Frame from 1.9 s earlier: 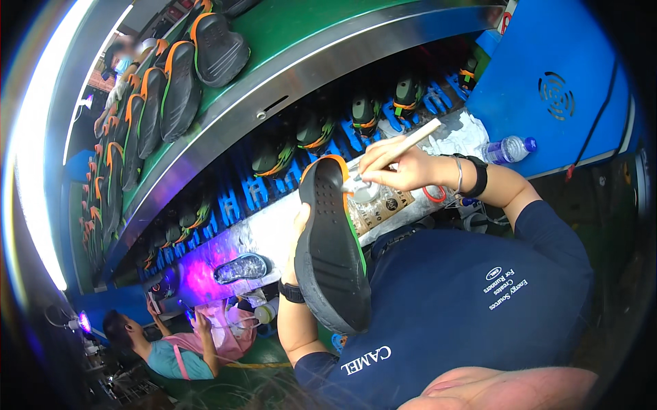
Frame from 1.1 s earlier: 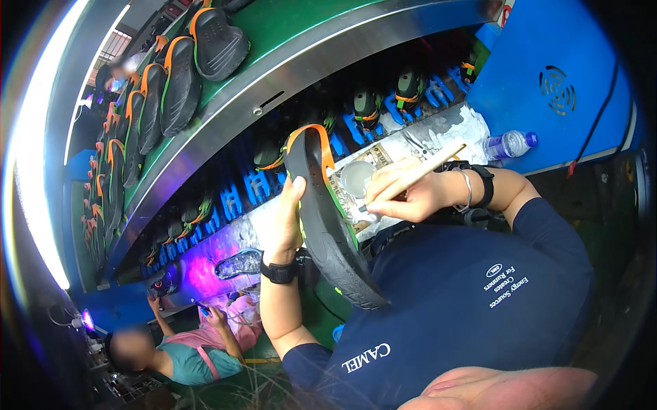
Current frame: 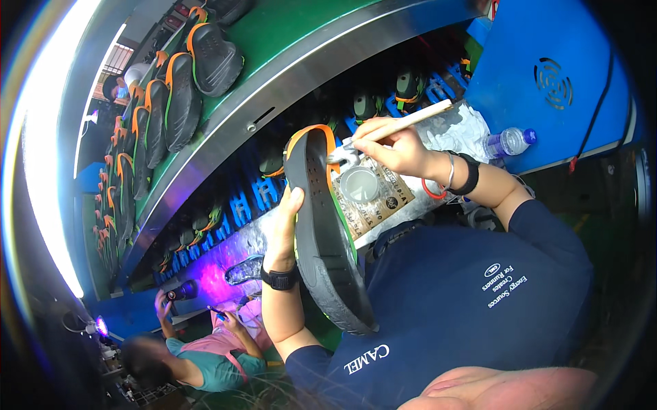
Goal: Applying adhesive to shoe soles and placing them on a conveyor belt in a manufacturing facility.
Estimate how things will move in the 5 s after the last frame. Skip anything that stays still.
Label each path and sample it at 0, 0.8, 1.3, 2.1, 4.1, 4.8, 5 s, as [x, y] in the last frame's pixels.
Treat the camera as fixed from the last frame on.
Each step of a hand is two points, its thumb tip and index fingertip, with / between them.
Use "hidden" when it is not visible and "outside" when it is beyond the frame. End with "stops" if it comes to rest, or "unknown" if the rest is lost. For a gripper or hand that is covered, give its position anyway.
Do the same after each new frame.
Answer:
wooden-handled adhesive brush: [395, 126] [495, 128] [554, 177] [491, 122] [389, 150] [401, 163] [399, 159]
black sole with orange heel: [324, 234] [283, 140] [275, 23] outside hidden hidden hidden
black sole with orange heel: [215, 57] [215, 57] [208, 59] [196, 64] [265, 165] [245, 160] [247, 160]
left hand: [293, 189]/[315, 184] [230, 119]/[238, 97] outside [193, 79]/[158, 89] [300, 213]/[272, 177] [301, 206]/[281, 190] [305, 208]/[280, 187]
right hand: [361, 149]/[360, 148] [461, 144]/[456, 141] [521, 166]/[517, 162] [461, 130]/[457, 130] [355, 182]/[354, 179] [361, 196]/[360, 192] [362, 191]/[361, 187]

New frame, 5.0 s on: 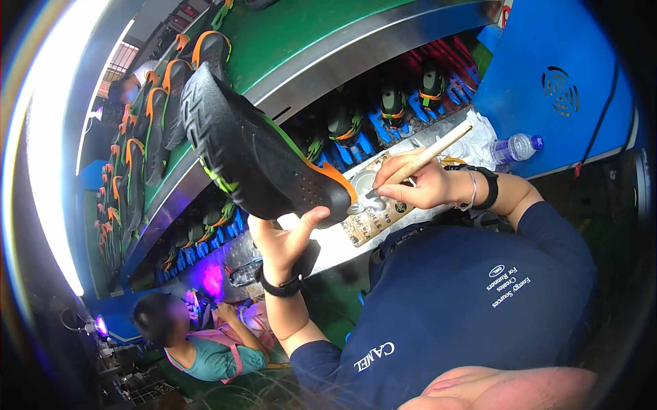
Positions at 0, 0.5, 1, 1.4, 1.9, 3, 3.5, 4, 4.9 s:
wooden-handled adhesive brush: [419, 162] [420, 153] [401, 128] [405, 115] [446, 185] [565, 181] [542, 154] [524, 151] [410, 136]
black sole with orange heel: [265, 159] [286, 166] [309, 173] [321, 171] [336, 127] outside outside outside hidden
black sole with orange heel: hidden hidden hidden hidden hidden hidden hidden [282, 18] [302, 291]
left hand: [326, 209]/[301, 187] [317, 204]/[294, 172] [333, 213]/[313, 177] [341, 212]/[322, 176] [349, 181]/[325, 145] outside [246, 2]/[223, 7] [311, 0]/[281, 0] [281, 281]/[309, 260]
right hand: [382, 193]/[381, 189] [380, 175]/[376, 172] [360, 149]/[356, 148] [354, 131]/[350, 121] [408, 200]/[408, 193] [545, 169]/[542, 166] [518, 147]/[515, 145] [491, 148]/[489, 146] [388, 162]/[390, 161]

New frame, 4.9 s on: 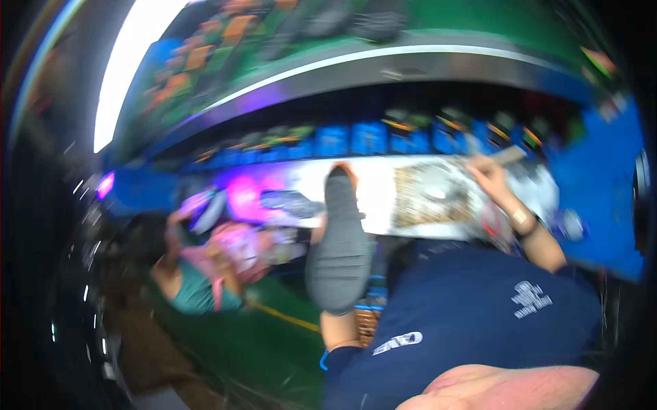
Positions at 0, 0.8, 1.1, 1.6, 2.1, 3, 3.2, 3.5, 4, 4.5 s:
wooden-handled adhesive brush: [498, 160] [469, 173] [496, 171] [485, 177] [486, 179] [489, 183] [495, 202] [501, 229] [502, 163] [500, 157]
black sole with orange heel: [340, 241] hidden hidden hidden hidden [413, 224] [414, 217] [420, 207] [428, 213] [434, 209]
right hand: [470, 170]/[470, 170] [455, 180]/[458, 180] [465, 178]/[465, 173] [451, 177]/[449, 173] [456, 194]/[454, 190] [454, 195]/[452, 193] [456, 211]/[455, 208] [459, 242]/[458, 239] [471, 161]/[468, 159] [469, 157]/[467, 156]

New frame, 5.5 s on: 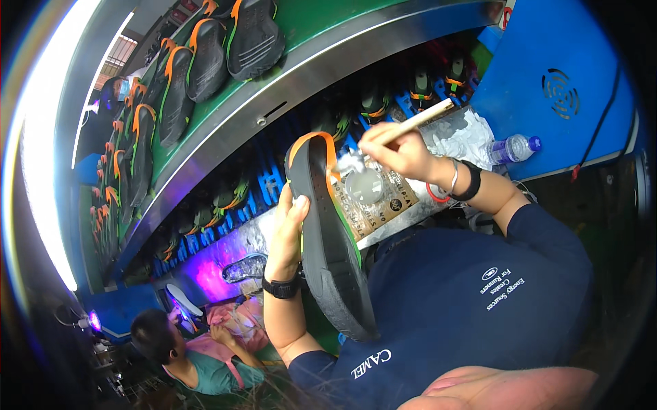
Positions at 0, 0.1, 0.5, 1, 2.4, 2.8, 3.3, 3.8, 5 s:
wooden-handled adhesive brush: [400, 129] [412, 135] [538, 138] [544, 155] [533, 153] [487, 120] [391, 159] [387, 160] [413, 155]
black sole with orange heel: [328, 238] [330, 233] [276, 32] outside stops
black sole with orange heel: hidden hidden hidden hidden outside [284, 90] [329, 241] [324, 237] [270, 153]
left hand: [304, 198]/[307, 175] [303, 194]/[308, 170] outside [376, 0]/outside outside [108, 119]/[143, 59] [277, 246]/[294, 212] [322, 259]/[319, 233] [317, 203]/[297, 177]
right hand: [366, 148]/[363, 151] [380, 157]/[379, 161] [510, 135]/[505, 131] [521, 146]/[516, 143] [509, 145]/[505, 144] [457, 127]/[455, 128] [380, 173]/[382, 173] [377, 173]/[378, 172] [381, 186]/[379, 181]

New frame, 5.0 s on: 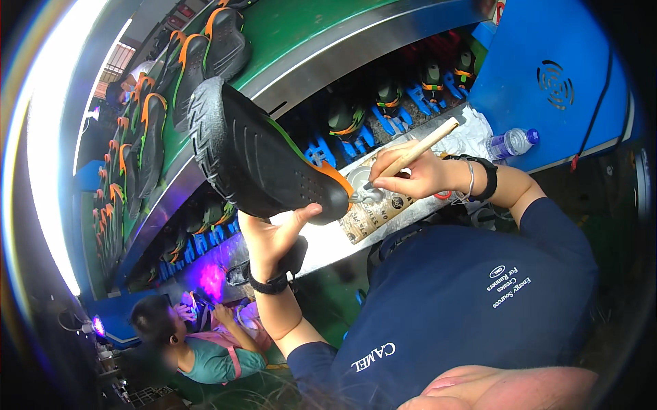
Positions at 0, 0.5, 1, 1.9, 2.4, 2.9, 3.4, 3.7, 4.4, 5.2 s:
wooden-handled adhesive brush: [411, 155] [416, 148] [410, 144] [395, 96] [435, 172] [580, 179] [560, 156] [544, 141] [406, 150] [398, 126]
black sole with orange heel: [267, 159] [279, 152] [287, 155] [323, 164] [332, 139] outside outside outside hidden hidden
black sole with orange heel: [226, 45] [226, 45] [226, 45] [226, 45] [226, 45] [226, 45] [226, 45] [230, 40] [323, 238] [279, 203]
left hand: [317, 206]/[295, 181] [320, 204]/[291, 169] [315, 195]/[281, 156] [340, 200]/[310, 156] [344, 175]/[313, 133] outside [271, 45]/[218, 57] [260, 51]/[198, 62] [251, 227]/[267, 198] [307, 229]/[275, 204]
right hand: [380, 186]/[377, 182] [387, 176]/[384, 174] [378, 170]/[375, 166] [352, 118]/[348, 113] [401, 185]/[404, 182] [549, 167]/[546, 161] [525, 150]/[521, 146] [509, 143]/[504, 139] [389, 166]/[387, 164] [374, 156]/[373, 155]

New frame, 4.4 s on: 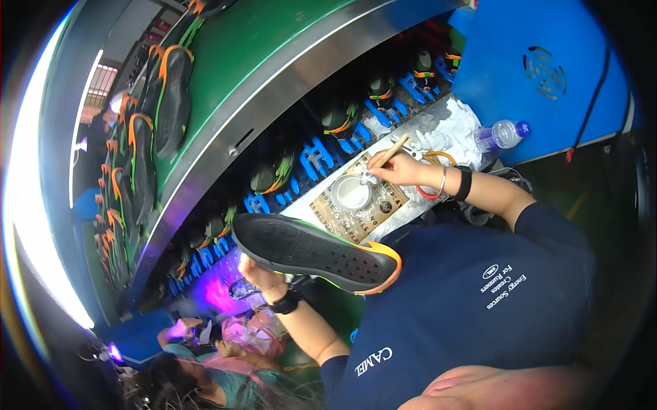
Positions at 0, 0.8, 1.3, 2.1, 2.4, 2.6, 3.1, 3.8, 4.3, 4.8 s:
wooden-handled adhesive brush: [388, 155] [374, 136] [369, 145] [396, 154] [396, 145] [388, 152] [394, 170] [374, 139] [428, 193] [504, 131]
black sole with orange heel: [313, 253] [265, 225] [254, 192] [241, 213] [253, 197] [252, 197] [277, 195] [308, 192] [295, 171] [347, 125]
left hand: [240, 253]/[252, 222] [293, 251]/[260, 228] [295, 240]/[264, 207] [303, 252]/[279, 229] [301, 242]/[269, 212] [290, 241]/[259, 208] [296, 234]/[272, 199] [320, 231]/[293, 189] [318, 202]/[288, 168] [354, 127]/[348, 91]
right hand: [371, 173]/[370, 171] [352, 170]/[352, 169] [342, 186]/[338, 181] [364, 194]/[360, 191] [361, 180]/[358, 178] [362, 193]/[360, 191] [357, 205]/[355, 202] [326, 159]/[321, 152] [391, 213]/[390, 206] [469, 148]/[464, 145]

